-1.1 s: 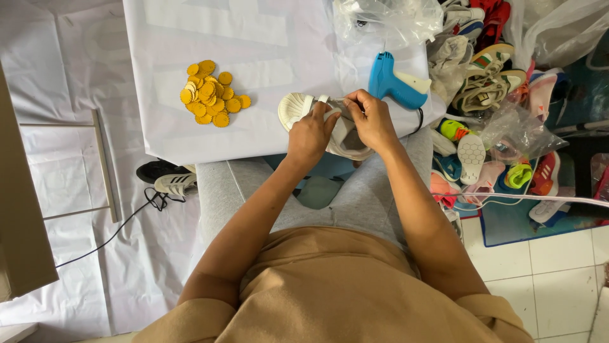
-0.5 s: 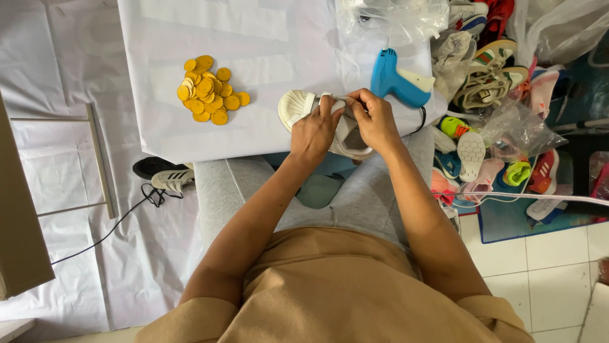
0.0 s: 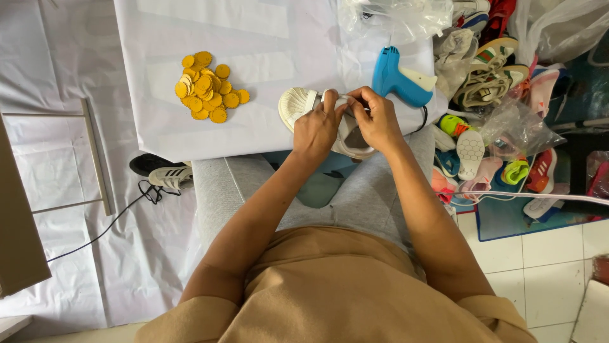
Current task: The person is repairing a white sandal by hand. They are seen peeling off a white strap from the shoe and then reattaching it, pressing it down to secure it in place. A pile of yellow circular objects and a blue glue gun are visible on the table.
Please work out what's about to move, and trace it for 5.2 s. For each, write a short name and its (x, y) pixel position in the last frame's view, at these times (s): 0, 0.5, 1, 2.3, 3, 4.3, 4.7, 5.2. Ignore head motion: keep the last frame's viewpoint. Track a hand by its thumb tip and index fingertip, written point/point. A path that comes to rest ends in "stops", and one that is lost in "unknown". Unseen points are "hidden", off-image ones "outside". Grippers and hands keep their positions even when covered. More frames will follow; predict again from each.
white sandal with strap: (327, 121) (328, 120) (328, 121) (327, 121) (305, 120) stops
left hand: (346, 109)/(332, 102) (344, 109)/(338, 95) (340, 110)/(337, 96) (339, 110)/(337, 95) (316, 110)/(313, 97) (313, 111)/(309, 95) (314, 110)/(310, 95) (315, 107)/(310, 94)
right hand: (352, 99)/(347, 101) (347, 103)/(345, 101) (348, 103)/(345, 102) (347, 103)/(347, 101) (321, 102)/(321, 98) stops

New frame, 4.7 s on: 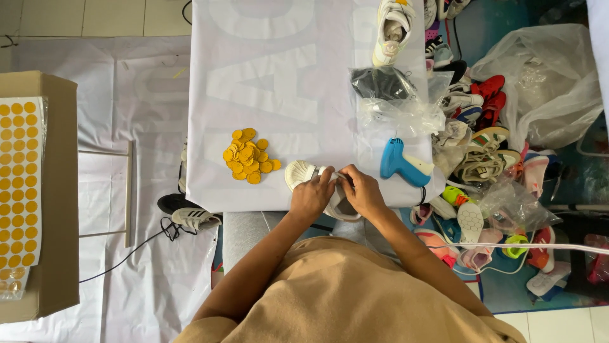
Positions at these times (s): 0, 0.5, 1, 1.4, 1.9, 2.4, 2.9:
left hand: (333, 182)/(330, 170) (334, 179)/(331, 168) (336, 171)/(333, 159) stops

